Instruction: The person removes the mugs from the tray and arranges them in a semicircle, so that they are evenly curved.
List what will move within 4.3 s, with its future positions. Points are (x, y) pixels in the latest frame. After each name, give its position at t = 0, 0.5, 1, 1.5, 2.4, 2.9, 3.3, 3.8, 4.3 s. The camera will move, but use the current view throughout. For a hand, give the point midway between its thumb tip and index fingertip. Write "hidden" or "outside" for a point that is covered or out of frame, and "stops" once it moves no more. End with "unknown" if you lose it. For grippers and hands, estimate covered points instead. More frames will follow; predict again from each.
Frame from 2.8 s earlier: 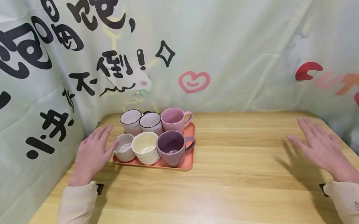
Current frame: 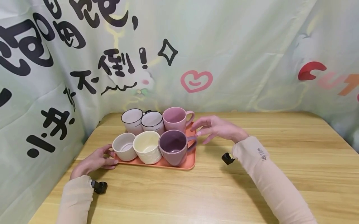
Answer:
dark purple mug: (173, 147) (173, 148) (174, 145) (181, 138) (200, 134) (208, 136) (213, 137) (218, 140) (218, 140)
right hand: (197, 132) (191, 140) (192, 139) (199, 133) (220, 131) (228, 132) (233, 132) (238, 136) (237, 135)

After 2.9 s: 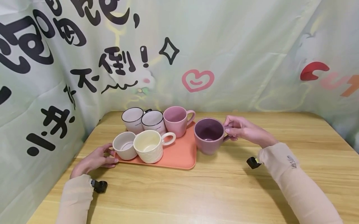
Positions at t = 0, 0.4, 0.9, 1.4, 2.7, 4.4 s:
dark purple mug: (209, 136) (214, 137) (219, 141) (219, 140) (224, 140) (224, 140)
right hand: (229, 132) (234, 132) (239, 136) (239, 136) (238, 114) (190, 107)

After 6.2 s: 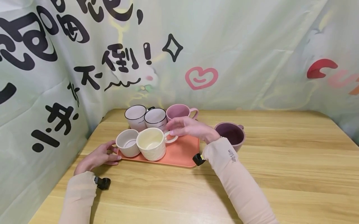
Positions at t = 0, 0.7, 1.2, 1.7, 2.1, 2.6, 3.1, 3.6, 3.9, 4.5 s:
cream textured mug: (151, 144) (152, 144) (151, 142) (152, 137) (152, 131) (159, 124) (169, 116) (181, 110) (189, 109) (204, 106)
right hand: (170, 131) (168, 139) (169, 137) (170, 132) (173, 127) (179, 121) (189, 112) (203, 107) (211, 105) (224, 103)

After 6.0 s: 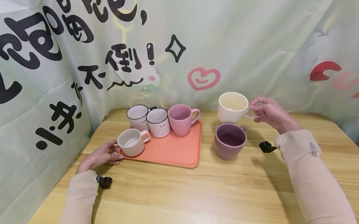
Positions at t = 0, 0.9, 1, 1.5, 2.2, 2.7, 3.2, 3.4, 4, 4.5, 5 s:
cream textured mug: (233, 108) (233, 119) (233, 119) (231, 122) stops
right hand: (253, 107) (252, 119) (251, 120) (249, 124) (249, 124) (249, 123) (249, 105) (243, 98) (219, 89) (197, 93) (181, 101)

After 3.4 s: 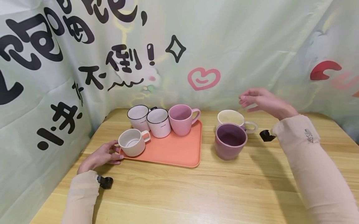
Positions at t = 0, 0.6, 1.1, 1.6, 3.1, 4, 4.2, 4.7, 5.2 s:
right hand: (243, 98) (219, 89) (198, 93) (181, 101) (157, 126) (149, 132) (148, 134) (144, 142) (149, 141)

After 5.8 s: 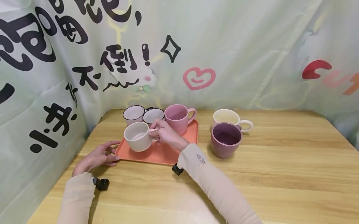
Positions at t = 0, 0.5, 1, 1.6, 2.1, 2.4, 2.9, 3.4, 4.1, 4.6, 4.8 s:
small off-white ribbed mug: (138, 136) (142, 128) (149, 119) (157, 108) (170, 101) (179, 96) (194, 94) (208, 92) (226, 92) (238, 96) (241, 97)
right hand: (151, 132) (157, 124) (165, 115) (175, 104) (188, 96) (199, 93) (213, 90) (226, 90) (245, 90) (256, 96) (259, 97)

